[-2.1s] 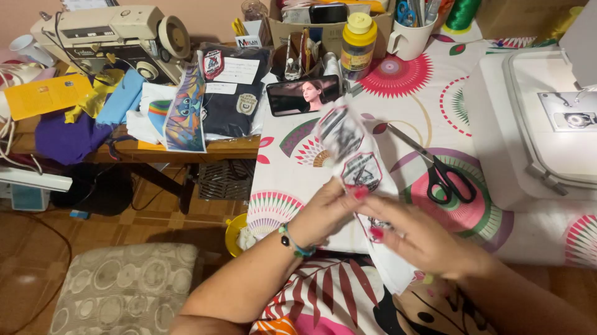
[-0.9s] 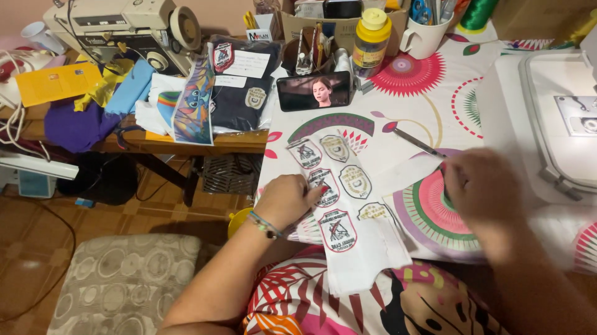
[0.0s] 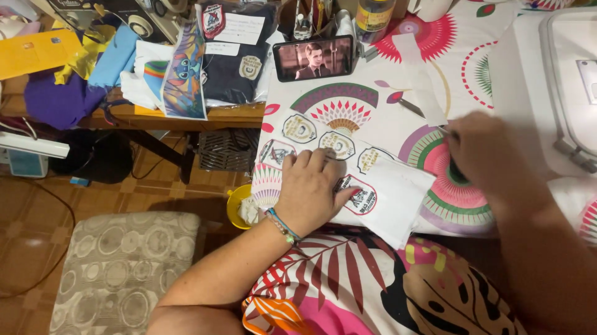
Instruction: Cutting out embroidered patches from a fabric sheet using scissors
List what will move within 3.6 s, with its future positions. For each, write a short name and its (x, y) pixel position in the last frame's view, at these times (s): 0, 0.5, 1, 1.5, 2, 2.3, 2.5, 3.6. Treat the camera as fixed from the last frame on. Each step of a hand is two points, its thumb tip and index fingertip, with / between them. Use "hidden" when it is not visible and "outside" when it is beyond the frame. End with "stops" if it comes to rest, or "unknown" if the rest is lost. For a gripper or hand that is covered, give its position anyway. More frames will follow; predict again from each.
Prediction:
white fabric sheet with embroidered patches: (347, 177) (355, 181) (358, 185) (363, 181) stops
black-handled scissors: (446, 131) (463, 166) (491, 215) (509, 239) (474, 221) (473, 218) (463, 212) (444, 210)
left hand: (359, 192)/(340, 168) (388, 199)/(393, 149) (402, 202)/(422, 166) (416, 176)/(421, 170) (422, 180)/(421, 173) (422, 176)/(420, 173) (422, 177)/(421, 173) (426, 175)/(424, 170)
right hand: (452, 137)/(451, 138) (477, 204)/(465, 180) (520, 258)/(511, 212) (537, 286)/(518, 237) (507, 269)/(485, 223) (505, 264)/(485, 221) (480, 260)/(470, 213) (464, 238)/(449, 217)

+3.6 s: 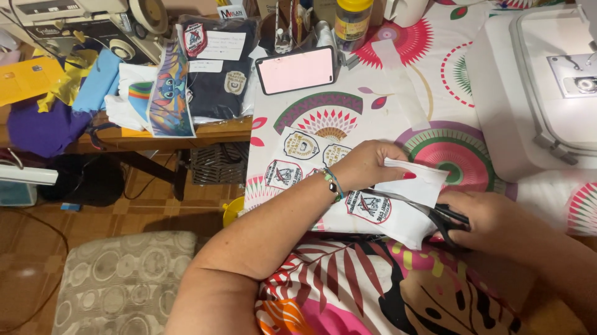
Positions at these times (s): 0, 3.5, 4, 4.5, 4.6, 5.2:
white fabric sheet with embroidered patches: (356, 184) (345, 182) (344, 183) (353, 175) (358, 168) (398, 91)
black-handled scissors: (427, 210) (451, 177) (451, 175) (359, 197) (357, 185) (465, 33)
left hand: (410, 176)/(408, 171) (222, 217)/(223, 214) (287, 186)/(255, 179) (307, 180)/(301, 164) (328, 177)/(323, 152) (401, 115)/(397, 101)
right hand: (453, 234)/(437, 215) (454, 223)/(451, 181) (448, 213)/(445, 177) (367, 226)/(374, 171) (365, 202)/(371, 163) (413, 74)/(444, 48)

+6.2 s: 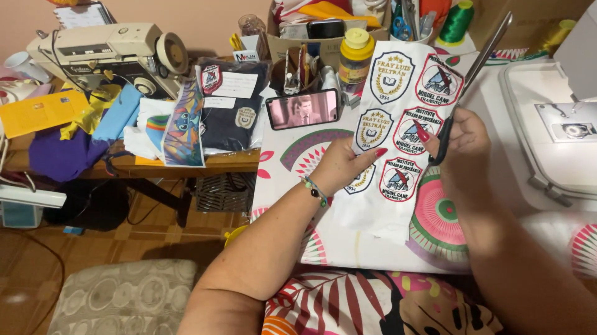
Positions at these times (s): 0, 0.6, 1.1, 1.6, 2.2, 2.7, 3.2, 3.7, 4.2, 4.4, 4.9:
white fabric sheet with embroidered patches: (396, 135) (390, 122) (393, 123) (411, 148) (410, 150) (414, 152) (407, 144) (392, 127) (370, 113) (366, 109) (364, 110)
black-handled scissors: (455, 104) (464, 159) (488, 236) (462, 243) (460, 244) (452, 244) (444, 233) (427, 216) (409, 198) (407, 194) (405, 191)
left hand: (383, 153)/(387, 144) (381, 153)/(383, 145) (381, 154)/(382, 142) (391, 175)/(398, 160) (391, 178)/(400, 163) (393, 179)/(401, 165) (390, 171)/(395, 155) (377, 154)/(380, 141) (360, 137)/(360, 128) (355, 131)/(354, 135) (352, 127)/(339, 146)
right hand: (421, 134)/(441, 109) (464, 180)/(455, 163) (491, 281)/(486, 234) (486, 285)/(468, 247) (481, 284)/(459, 246) (469, 282)/(456, 255) (451, 271)/(450, 247) (433, 249)/(423, 227) (418, 228)/(406, 205) (415, 223)/(405, 197) (407, 217)/(400, 200)

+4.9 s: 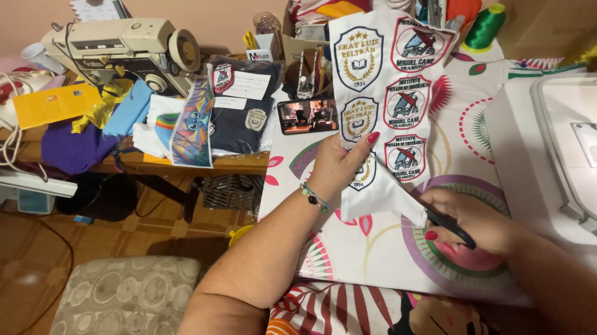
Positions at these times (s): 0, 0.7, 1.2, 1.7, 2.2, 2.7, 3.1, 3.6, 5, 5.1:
white fabric sheet with embroidered patches: (383, 116) (434, 122) (462, 140) (447, 136) (437, 132) (438, 135) (434, 135) (433, 133) (438, 139) (438, 139)
black-handled scissors: (424, 206) (442, 209) (470, 236) (458, 231) (455, 227) (447, 223) (445, 225) (446, 222) (443, 211) (443, 211)
left hand: (373, 137)/(357, 156) (415, 135)/(419, 130) (442, 158)/(443, 161) (426, 155)/(426, 158) (421, 152)/(408, 167) (421, 154)/(405, 171) (418, 154)/(401, 172) (418, 153)/(408, 169) (421, 160)/(404, 176) (420, 159)/(406, 176)
right hand: (424, 234)/(417, 215) (442, 246)/(449, 250) (471, 277)/(471, 274) (450, 272)/(467, 277) (449, 263)/(451, 268) (445, 255)/(426, 235) (443, 255)/(429, 241) (441, 250)/(434, 247) (433, 242)/(428, 231) (433, 242)/(427, 231)

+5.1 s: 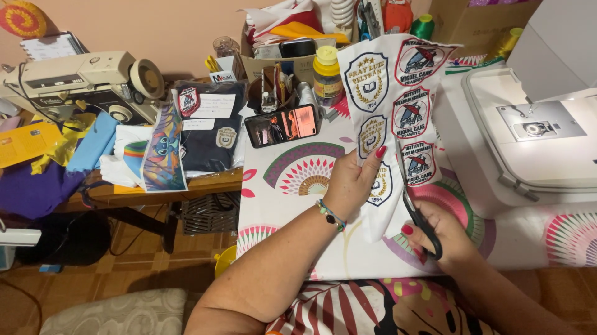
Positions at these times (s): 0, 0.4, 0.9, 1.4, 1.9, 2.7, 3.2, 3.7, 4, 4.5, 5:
white fabric sheet with embroidered patches: (392, 133) (395, 136) (393, 135) (398, 135) (398, 138) (401, 139) (401, 145) (399, 147) (389, 154) (396, 160) (393, 159)
black-handled scissors: (408, 197) (409, 193) (407, 193) (410, 191) (411, 191) (412, 189) (412, 185) (413, 190) (411, 198) stops
left hand: (380, 153)/(370, 170) (381, 157)/(386, 165) (379, 155)/(385, 160) (384, 157)/(388, 167) (385, 157)/(389, 168) (387, 158)/(391, 166) (392, 163)/(396, 168) (395, 159)/(394, 159) (381, 146)/(378, 144) (384, 155)/(381, 149) (382, 156)/(381, 148)
right hand: (403, 226)/(398, 218) (400, 220)/(398, 219) (402, 220)/(405, 225) (398, 217)/(397, 218) (407, 216)/(402, 213) (411, 219)/(409, 221) (409, 212)/(407, 211) (409, 218)/(413, 219) (405, 224)/(409, 222) (406, 223)/(407, 219) (400, 222)/(402, 217)

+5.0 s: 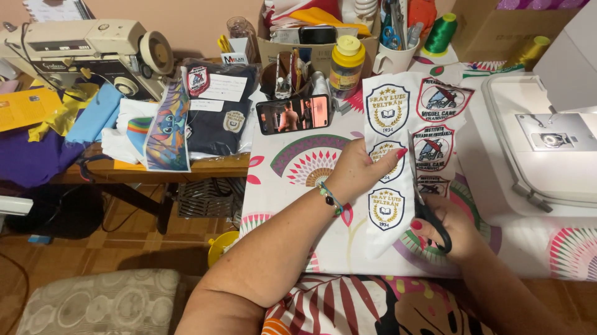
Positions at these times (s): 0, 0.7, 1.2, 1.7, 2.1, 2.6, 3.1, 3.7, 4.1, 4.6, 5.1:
white fabric sheet with embroidered patches: (409, 157) (412, 160) (412, 161) (413, 162) (415, 167) (417, 168) (409, 170) (413, 179) (412, 180) (414, 185) (414, 195)
black-handled scissors: (418, 199) (421, 201) (421, 196) (421, 195) (426, 195) (429, 194) (420, 195) (423, 193) (423, 193) (426, 194) (431, 192)
left hand: (399, 153)/(397, 145) (399, 152)/(402, 150) (400, 149)/(404, 147) (405, 148)/(405, 149) (406, 156)/(407, 154) (411, 156)/(411, 150) (404, 146)/(403, 143) (405, 155)/(405, 144) (405, 155)/(404, 145) (411, 163)/(410, 150) (418, 168)/(420, 160)
right hand: (408, 221)/(409, 216) (412, 217)/(406, 210) (412, 215)/(407, 209) (411, 215)/(406, 210) (409, 209)/(401, 190) (410, 206)/(402, 200) (401, 207)/(399, 203) (401, 208)/(395, 193) (401, 209)/(400, 203) (405, 212)/(402, 199) (408, 212)/(401, 190)

